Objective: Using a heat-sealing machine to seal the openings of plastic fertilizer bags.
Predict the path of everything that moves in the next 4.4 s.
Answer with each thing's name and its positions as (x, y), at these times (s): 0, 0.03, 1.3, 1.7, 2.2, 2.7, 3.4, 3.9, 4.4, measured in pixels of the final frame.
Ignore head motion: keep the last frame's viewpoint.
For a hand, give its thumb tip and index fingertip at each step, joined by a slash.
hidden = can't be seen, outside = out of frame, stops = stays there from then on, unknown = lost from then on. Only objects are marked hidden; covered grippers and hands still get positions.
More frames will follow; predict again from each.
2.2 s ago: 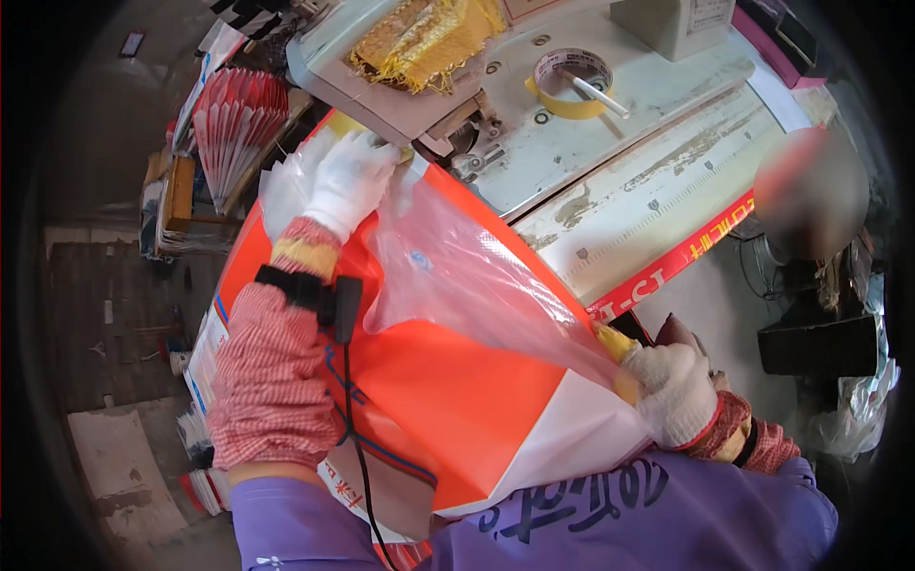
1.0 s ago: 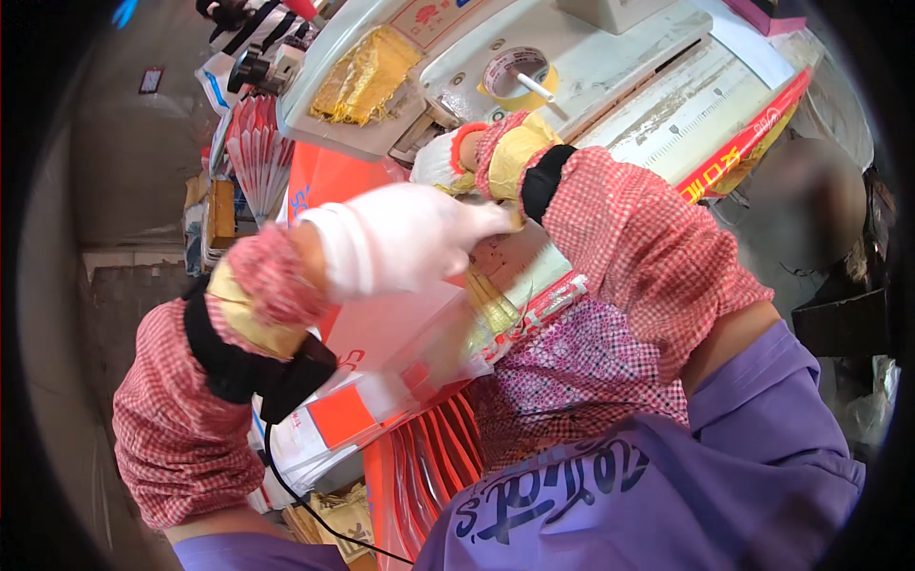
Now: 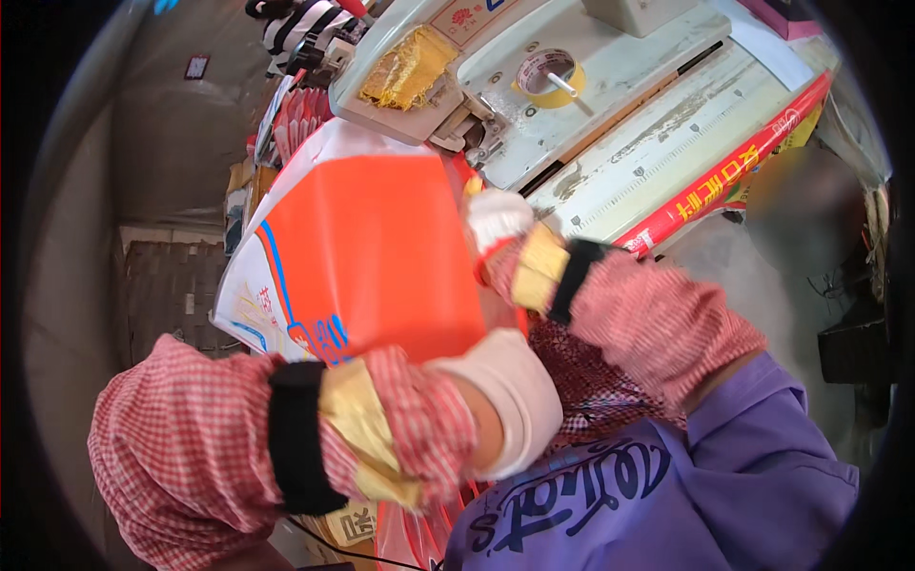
orange and white fertilizer bag: (350, 257) (341, 269) (352, 238) (363, 271) (347, 259) (302, 217) (296, 294) (333, 339) (341, 334)
left hand: (492, 430)/(485, 427) (471, 426)/(463, 423) (491, 341)/(496, 335) (373, 219)/(388, 191) (503, 349)/(497, 342) (400, 210)/(399, 210) (342, 362)/(315, 336) (316, 423)/(309, 413) (403, 418)/(426, 397)
right hand: (558, 207)/(559, 214) (564, 210)/(564, 216) (521, 236)/(499, 249) (457, 255)/(462, 256) (465, 219)/(467, 206) (437, 231)/(426, 182) (346, 256)/(359, 249) (445, 454)/(432, 443) (414, 281)/(398, 265)

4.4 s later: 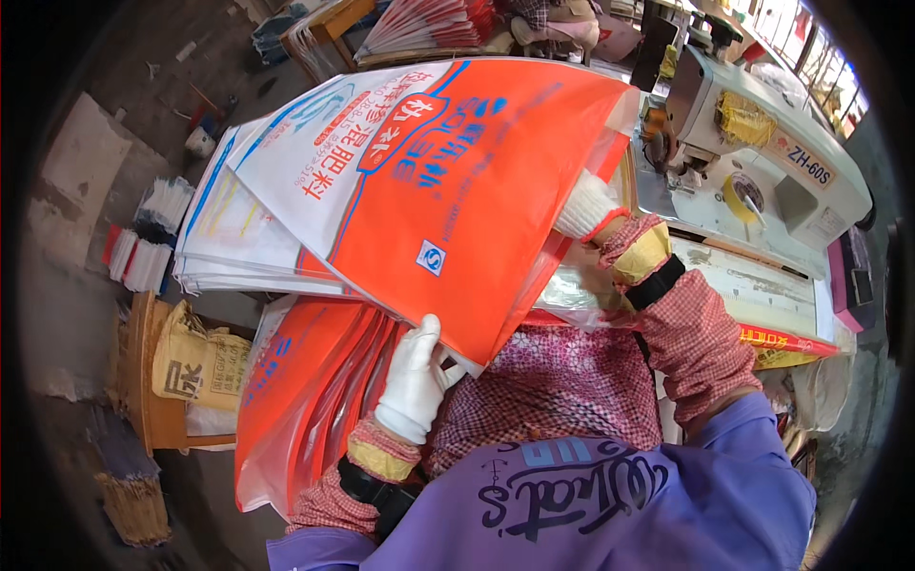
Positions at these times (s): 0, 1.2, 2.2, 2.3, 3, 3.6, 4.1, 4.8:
orange and white fertilizer bag: (422, 171) (322, 270) (242, 302) (228, 309) (290, 403) (297, 380) (386, 372) (386, 372)
orange and white fertilizer bag: (243, 228) (243, 228) (243, 228) (243, 228) (243, 228) (243, 228) (351, 162) (333, 156)
left hand: (428, 315)/(454, 309) (396, 438)/(406, 421) (277, 426)/(287, 402) (245, 418)/(257, 395) (413, 491)/(419, 498) (377, 486)/(363, 489) (480, 205)/(467, 195) (459, 141)/(456, 151)
right hand: (537, 199)/(526, 172) (445, 217)/(436, 184) (516, 204)/(500, 186) (488, 203)/(473, 185) (408, 324)/(415, 320) (431, 307)/(434, 287) (460, 377)/(445, 367) (456, 166)/(469, 163)

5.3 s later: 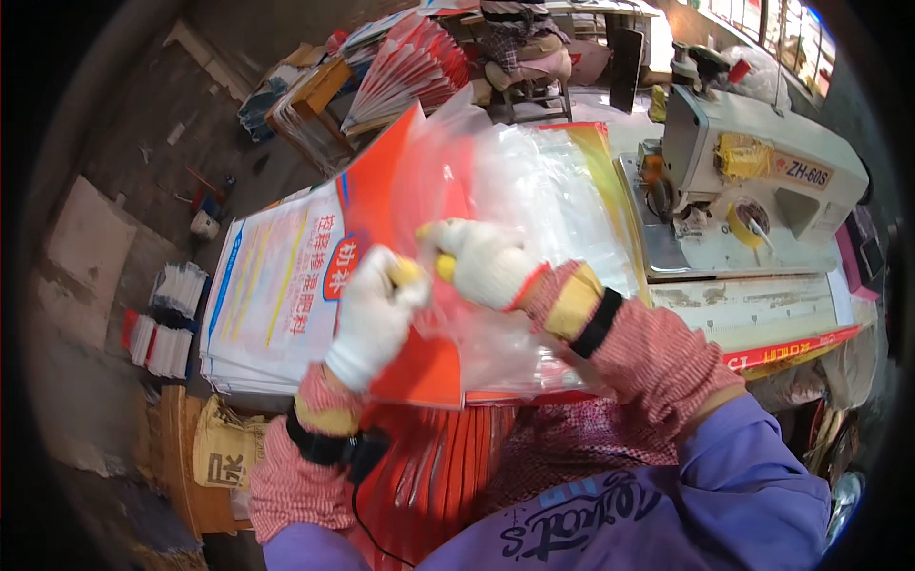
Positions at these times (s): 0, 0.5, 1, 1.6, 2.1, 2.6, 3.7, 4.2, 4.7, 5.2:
orange and white fertilizer bag: (343, 271) (410, 372) (411, 354) (473, 307) (524, 326) (506, 323) (659, 333) (565, 314) (655, 174) (615, 243)
left hand: (419, 277)/(414, 279) (504, 238)/(511, 216) (437, 172)/(442, 168) outside (571, 27)/(564, 19) (552, 34)/(531, 30) (612, 187)/(612, 180) (571, 115)/(571, 113) (713, 321)/(733, 294) (614, 439)/(592, 385)
right hand: (452, 257)/(441, 243) (504, 199)/(479, 190) (443, 265)/(436, 290) (506, 438)/(496, 442) (682, 287)/(703, 255) (620, 324)/(613, 326) (706, 389)/(701, 369) (642, 303)/(640, 297) (661, 245)/(655, 241) (634, 258)/(630, 244)

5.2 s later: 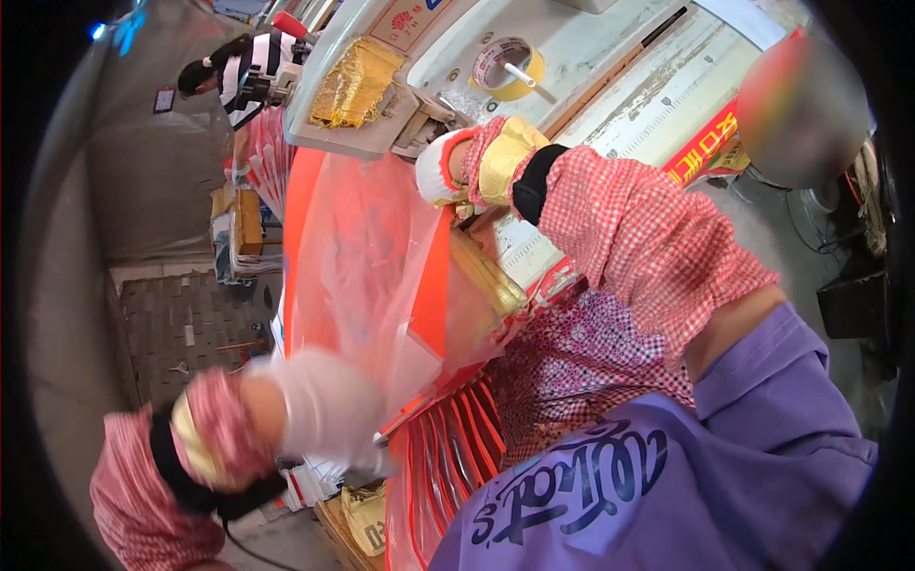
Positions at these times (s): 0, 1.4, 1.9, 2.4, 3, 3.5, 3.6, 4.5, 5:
orange and white fertilizer bag: (357, 271) (351, 245) (347, 290) (338, 218) (314, 236) (266, 262) (265, 278) (324, 304) (311, 390)
left hand: (376, 453)/(336, 426) (333, 335)/(320, 315) (520, 414)/(525, 407) (358, 349)/(368, 326) (450, 252)/(447, 253) (278, 327)/(279, 323) (180, 327)/(158, 307) (326, 386)/(323, 378) (367, 479)/(389, 465)
right hand: (466, 197)/(457, 187) (509, 239)/(491, 259) (489, 228)/(471, 242) (455, 229)/(462, 232) (444, 207)/(439, 192) (417, 220)/(399, 195) (376, 244)/(377, 234) (443, 373)/(447, 363) (350, 293)/(344, 276)

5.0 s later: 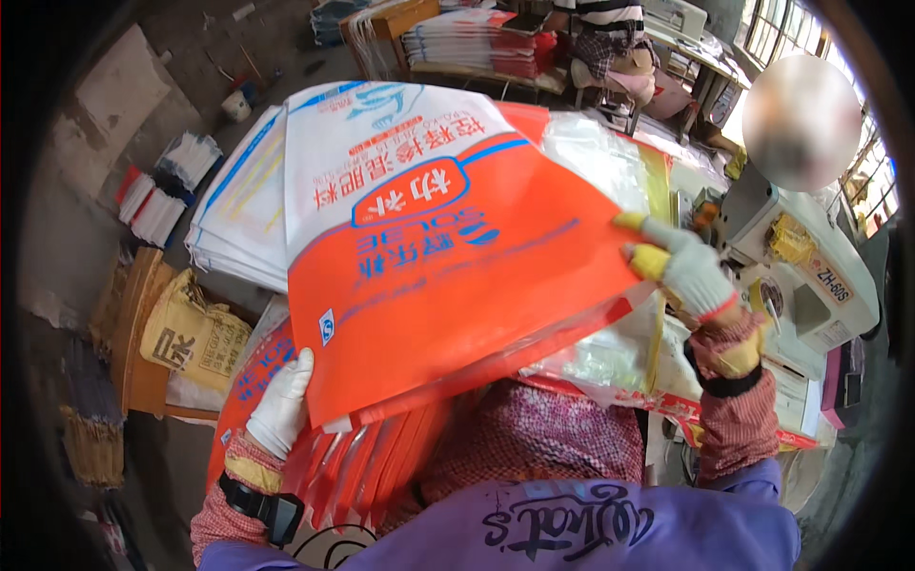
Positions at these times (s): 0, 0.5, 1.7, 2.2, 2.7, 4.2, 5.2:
orange and white fertilizer bag: (422, 214) (386, 276) (216, 257) (252, 408) (286, 395) (412, 389) (412, 389)
orange and white fertilizer bag: (250, 207) (250, 207) (250, 207) (250, 207) (250, 207) (379, 189) (375, 185)
left hand: (313, 351)/(334, 353) (329, 375)/(329, 374) (183, 303)/(181, 300) (362, 501)/(359, 507) (360, 478)/(353, 486) (517, 225)/(513, 226) (542, 158)/(535, 169)
right hand: (631, 252)/(624, 227) (602, 364)/(604, 342) (459, 271)/(447, 243) (389, 352)/(396, 340) (429, 350)/(422, 327) (562, 181)/(565, 200) (532, 194)/(540, 199)

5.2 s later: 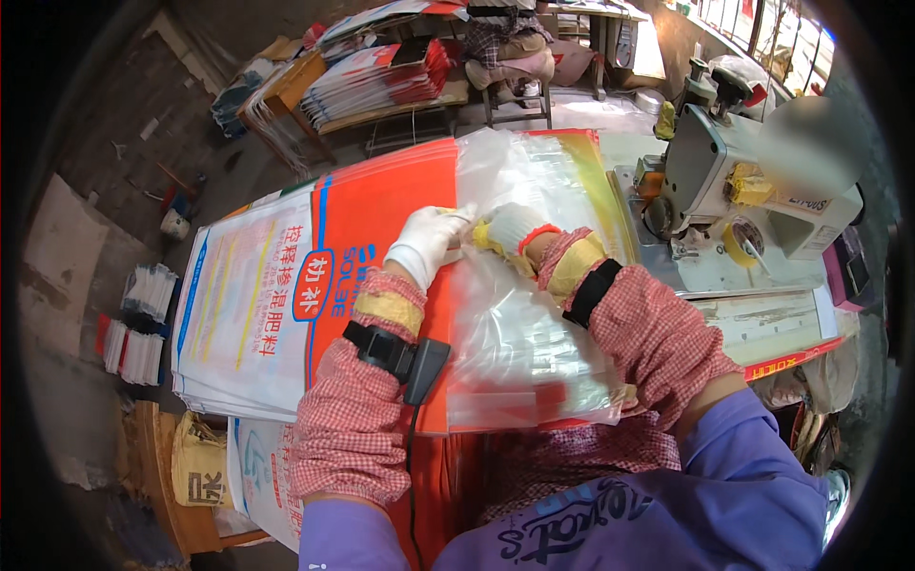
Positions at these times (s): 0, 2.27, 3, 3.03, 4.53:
orange and white fertilizer bag: (322, 283) (328, 289) (404, 331) (407, 332) (484, 393)
left hand: (467, 205)/(465, 218) outside (578, 48)/(562, 41) (580, 49)/(564, 43) (609, 198)/(607, 196)
right hand: (471, 243)/(482, 243) (405, 477)/(397, 466) (658, 341)/(653, 313) (671, 340)/(655, 313) (687, 412)/(679, 406)

